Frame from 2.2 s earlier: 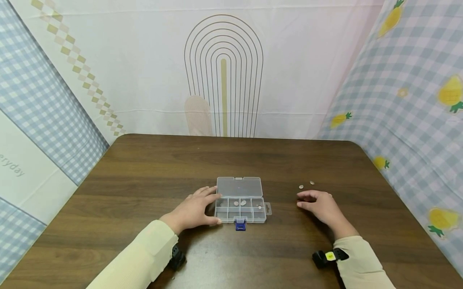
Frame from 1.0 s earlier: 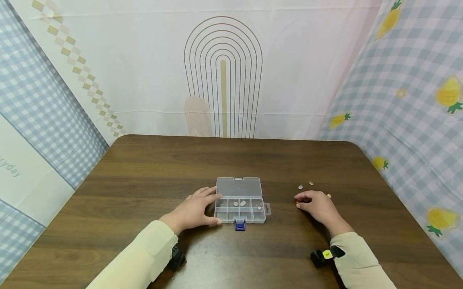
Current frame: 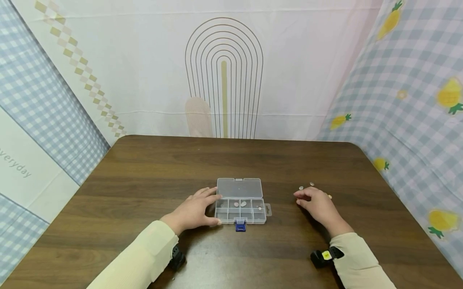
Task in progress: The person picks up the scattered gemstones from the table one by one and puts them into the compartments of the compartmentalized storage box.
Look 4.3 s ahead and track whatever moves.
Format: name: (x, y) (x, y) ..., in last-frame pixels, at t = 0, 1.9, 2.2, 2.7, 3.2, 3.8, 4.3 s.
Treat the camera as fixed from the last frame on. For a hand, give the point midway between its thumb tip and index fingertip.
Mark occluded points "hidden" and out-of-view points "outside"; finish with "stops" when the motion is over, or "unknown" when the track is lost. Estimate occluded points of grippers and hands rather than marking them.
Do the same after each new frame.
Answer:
orange gemstone: (296, 198) (260, 192) (253, 192) (241, 196) (231, 198) (224, 202) hidden
right hand: (297, 199) (260, 192) (253, 193) (241, 198) (231, 200) (224, 202) (224, 204)

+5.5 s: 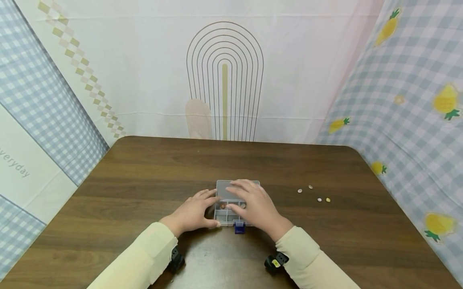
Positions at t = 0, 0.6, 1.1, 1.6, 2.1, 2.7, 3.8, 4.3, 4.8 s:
right hand: (228, 198) (249, 195) (269, 192) (294, 185) (311, 183) (324, 186) (328, 195) stops

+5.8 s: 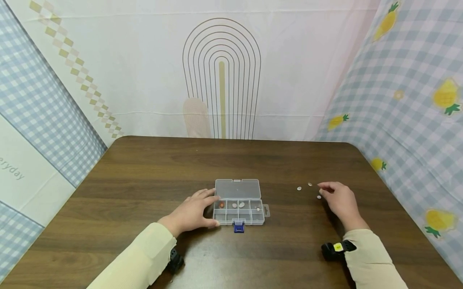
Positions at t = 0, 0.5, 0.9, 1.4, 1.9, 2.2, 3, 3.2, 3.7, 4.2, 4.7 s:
yellow gemstone: (320, 189) (307, 187) (296, 189) (281, 194) (269, 200) (266, 203) (259, 210) (259, 211) (258, 214) stops
right hand: (321, 188) (308, 187) (297, 190) (283, 194) (271, 201) (267, 203) (260, 211) (259, 212) (257, 214) (256, 207) (268, 199)

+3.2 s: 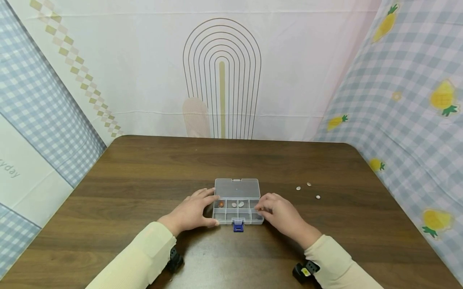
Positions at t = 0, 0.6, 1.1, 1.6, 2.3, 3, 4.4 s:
right hand: (259, 211) (257, 213) (255, 207) (267, 199) (285, 190) (303, 186) (316, 193)

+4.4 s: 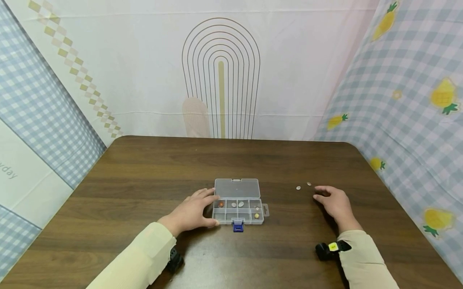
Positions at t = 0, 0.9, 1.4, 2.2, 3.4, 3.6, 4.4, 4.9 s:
bluish-white gemstone: hidden (317, 196) (317, 195) (312, 189) (290, 188) (286, 190) (270, 196) (263, 199)
right hand: (316, 192) (318, 195) (318, 195) (312, 189) (291, 188) (287, 190) (271, 197) (263, 200)

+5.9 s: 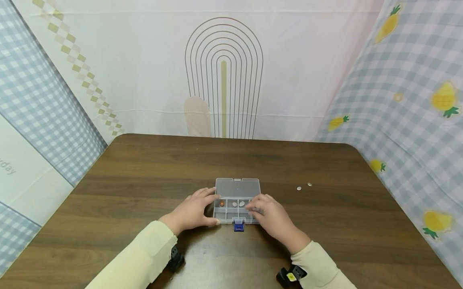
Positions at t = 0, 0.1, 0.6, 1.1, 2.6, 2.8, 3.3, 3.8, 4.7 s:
right hand: (249, 211) (249, 212) (248, 214) (244, 211) (272, 191) (276, 188) (286, 183) (293, 185) (299, 188)

